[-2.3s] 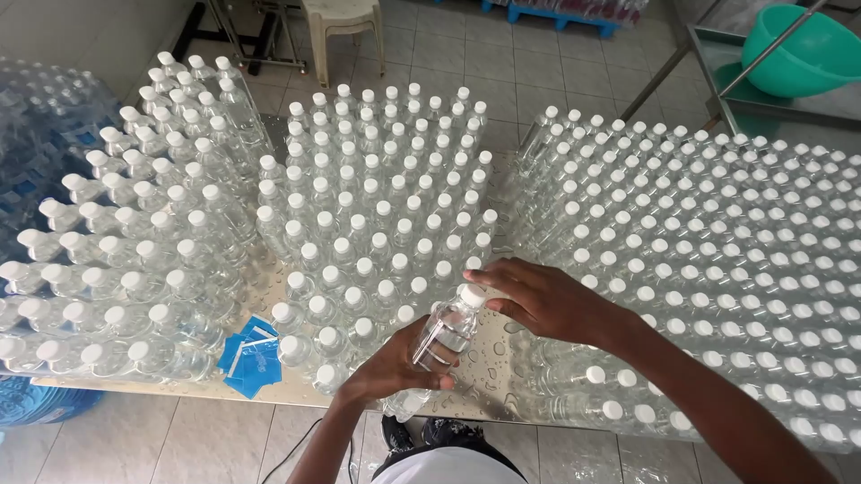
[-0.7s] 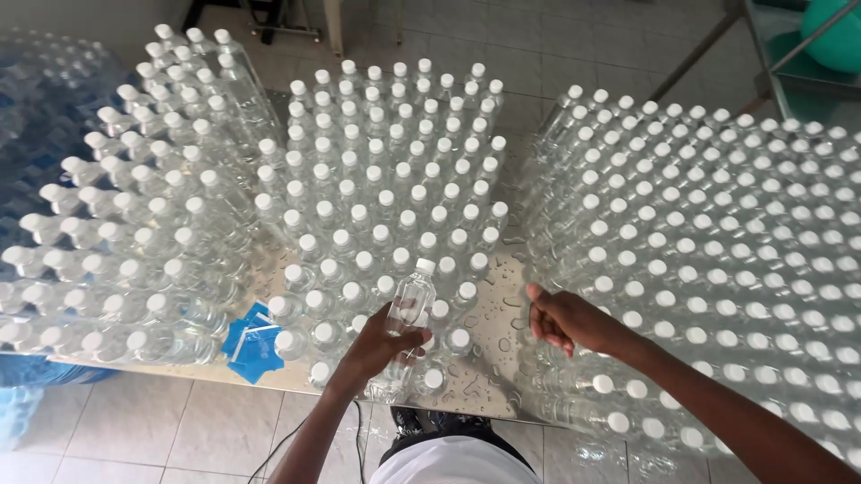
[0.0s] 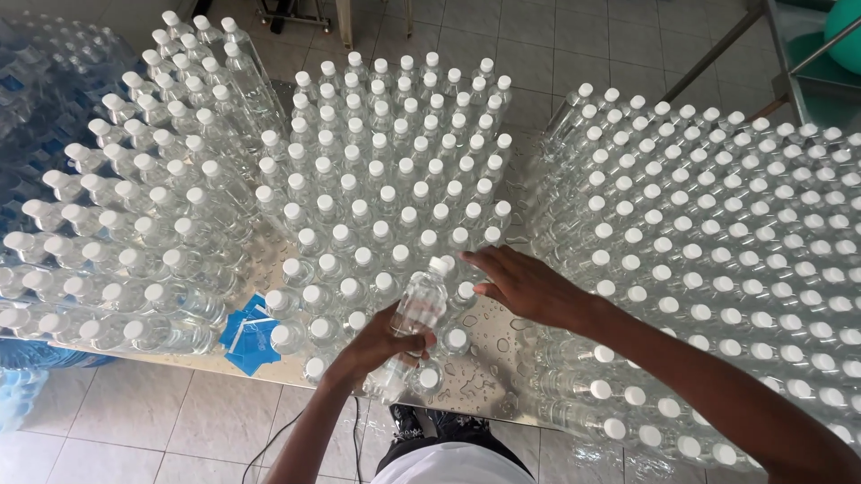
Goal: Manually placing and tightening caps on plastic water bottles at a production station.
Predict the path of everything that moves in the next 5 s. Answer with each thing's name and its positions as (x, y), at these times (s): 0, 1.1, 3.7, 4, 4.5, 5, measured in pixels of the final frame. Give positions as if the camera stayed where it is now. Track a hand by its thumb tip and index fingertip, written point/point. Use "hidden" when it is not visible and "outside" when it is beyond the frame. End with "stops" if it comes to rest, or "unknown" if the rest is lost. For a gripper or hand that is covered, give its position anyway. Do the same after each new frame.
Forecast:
clear water bottle with white cap: (417, 316) (470, 372) hidden (543, 111) stops
clear water bottle with white cap: (498, 104) (498, 104) (537, 107) (505, 206) (423, 342) (429, 362)
left hand: (430, 341)/(429, 314) (465, 390)/(509, 374) (438, 313)/(415, 272) (506, 290)/(459, 203) (426, 385)/(425, 315) (417, 405)/(428, 332)
right hand: (474, 286)/(462, 256) (535, 321)/(534, 331) (533, 88)/(546, 72) (526, 175)/(524, 162) (464, 299)/(474, 295) (481, 343)/(484, 328)

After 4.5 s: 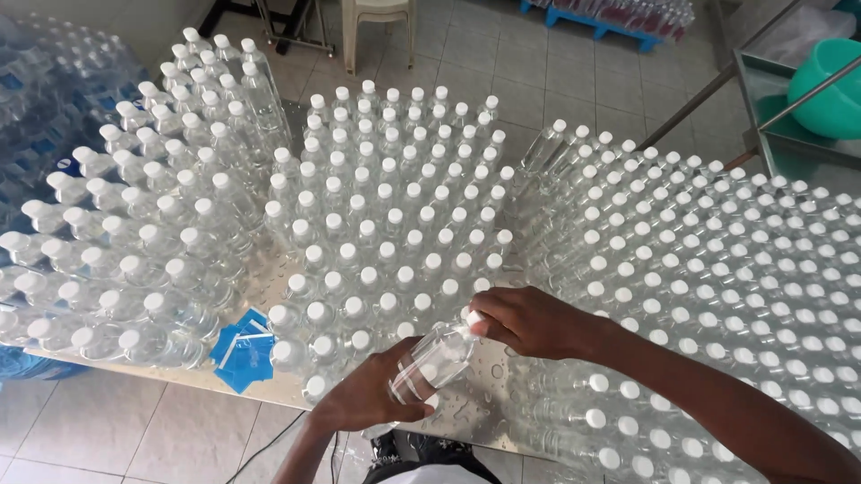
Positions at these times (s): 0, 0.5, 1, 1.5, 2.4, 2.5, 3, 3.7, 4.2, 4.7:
clear water bottle with white cap: (430, 366) (434, 388) (439, 421) (489, 363) (567, 154) (553, 158) (540, 175) stops
clear water bottle with white cap: (502, 190) (502, 190) (502, 190) (502, 190) (502, 190) (502, 190) (502, 190) (515, 202) (466, 306) (368, 332)
left hand: (434, 409)/(433, 339) (422, 430)/(434, 355) (418, 469)/(455, 408) (456, 396)/(481, 335) (458, 273)/(434, 216) (410, 304)/(386, 257) (369, 343)/(359, 319) (419, 333)/(413, 305) (489, 342)/(462, 286) (377, 334)/(389, 328)
right hand: (475, 324)/(484, 321) (489, 368)/(490, 354) (499, 418)/(494, 373) (525, 326)/(529, 353) (570, 126)/(582, 126) (554, 133)/(569, 131) (549, 149)/(558, 141) (515, 185)/(523, 175) (481, 261)/(476, 260) (467, 292)/(459, 277)

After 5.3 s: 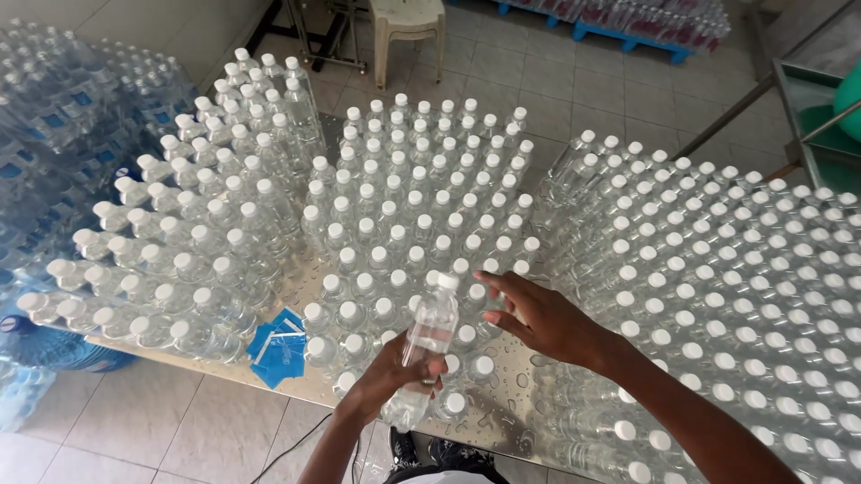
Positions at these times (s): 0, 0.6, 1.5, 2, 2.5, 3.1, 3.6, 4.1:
clear water bottle with white cap: (426, 339) (453, 391) (469, 406) (486, 429) (531, 370) (596, 219) (571, 207) (572, 203)
left hand: (434, 368)/(436, 334) (458, 428)/(473, 388) (453, 441)/(472, 411) (459, 444)/(498, 443) (524, 374)/(536, 335) (555, 314)/(549, 242) (445, 379)/(424, 334) (451, 380)/(431, 344)
right hand: (490, 320)/(476, 281) (497, 347)/(524, 353) (524, 395)/(526, 372) (558, 420)/(558, 389) (568, 347)/(586, 367) (606, 195)/(615, 193) (572, 184)/(585, 185) (578, 200)/(585, 173)

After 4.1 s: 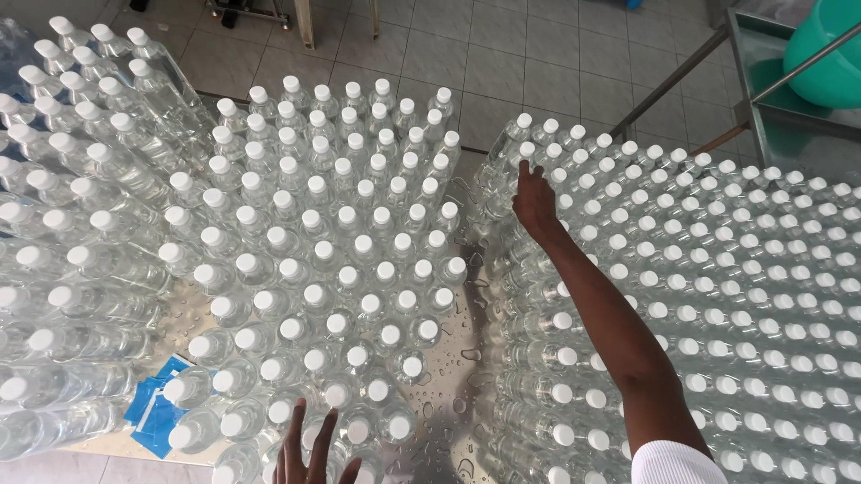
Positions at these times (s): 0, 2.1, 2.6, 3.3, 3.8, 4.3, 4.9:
clear water bottle with white cap: (448, 155) (441, 349) (351, 424) (327, 405) (330, 424) outside (344, 445)
left hand: (359, 451)/(333, 412) outside (369, 472)/(378, 420) (344, 430)/(354, 410) outside/(347, 425) outside/(373, 473) outside/(341, 450)
right hand: (516, 198)/(522, 168) (462, 344)/(468, 309) (405, 375)/(411, 315) (445, 411)/(441, 395) (421, 425)/(414, 381) (426, 458)/(407, 425) (415, 374)/(445, 422)

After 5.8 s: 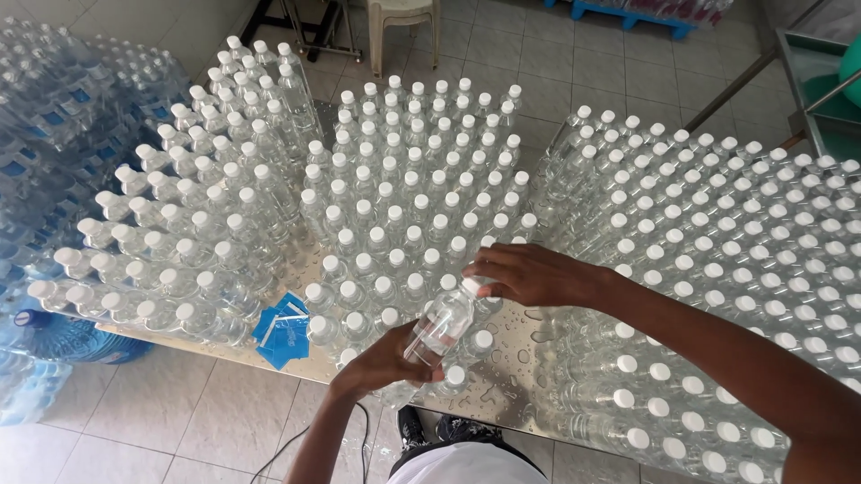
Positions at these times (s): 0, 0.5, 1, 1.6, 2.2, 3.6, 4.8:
clear water bottle with white cap: (437, 333) (455, 380) (490, 377) (597, 265) (580, 194) (573, 196) (573, 196)
clear water bottle with white cap: (517, 195) (517, 195) (517, 195) (517, 195) (517, 195) (465, 299) (426, 331)
left hand: (439, 374)/(445, 342) (443, 414)/(468, 396) (482, 405)/(502, 391) (554, 288)/(577, 237) (468, 311)/(439, 266) (481, 327)/(461, 281) (415, 367)/(439, 329)
right hand: (477, 293)/(477, 282) (511, 345)/(513, 321) (557, 326)/(576, 348) (648, 244)/(632, 246) (585, 170)/(599, 163) (480, 247)/(473, 236) (472, 303)/(469, 288)

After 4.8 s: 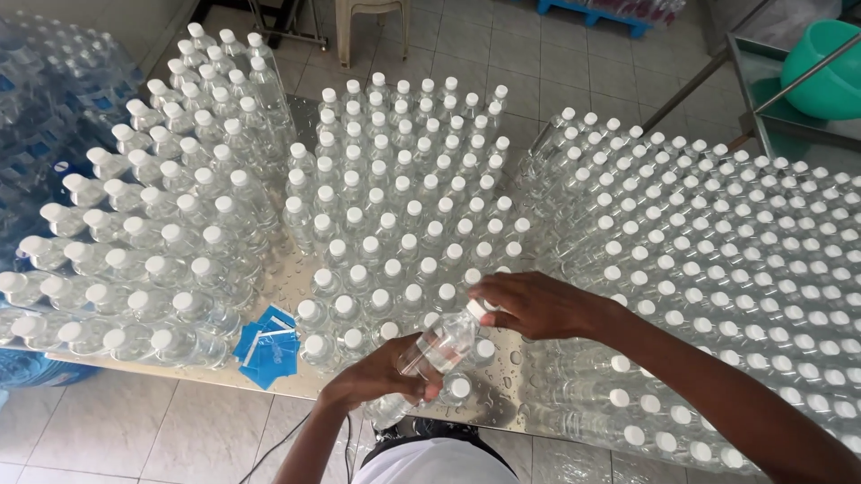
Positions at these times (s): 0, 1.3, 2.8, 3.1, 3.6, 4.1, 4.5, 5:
clear water bottle with white cap: (437, 350) (486, 409) (566, 219) stops
clear water bottle with white cap: (517, 242) (517, 242) (517, 242) (516, 241) (533, 263) (493, 320) (413, 318) (438, 327)
left hand: (436, 392)/(452, 347) (467, 435)/(495, 430) (442, 358)/(412, 307) (459, 365)/(428, 311) (476, 373)/(462, 317) (515, 361)/(489, 311) (425, 324)/(434, 319) (446, 364)/(448, 330)
right hand: (486, 320)/(479, 303) (560, 404)/(557, 380) (565, 199)/(572, 189) (518, 224)/(518, 222) (534, 249)/(542, 237) (527, 273)/(514, 248) (523, 278)/(511, 260) (489, 294)/(470, 258)

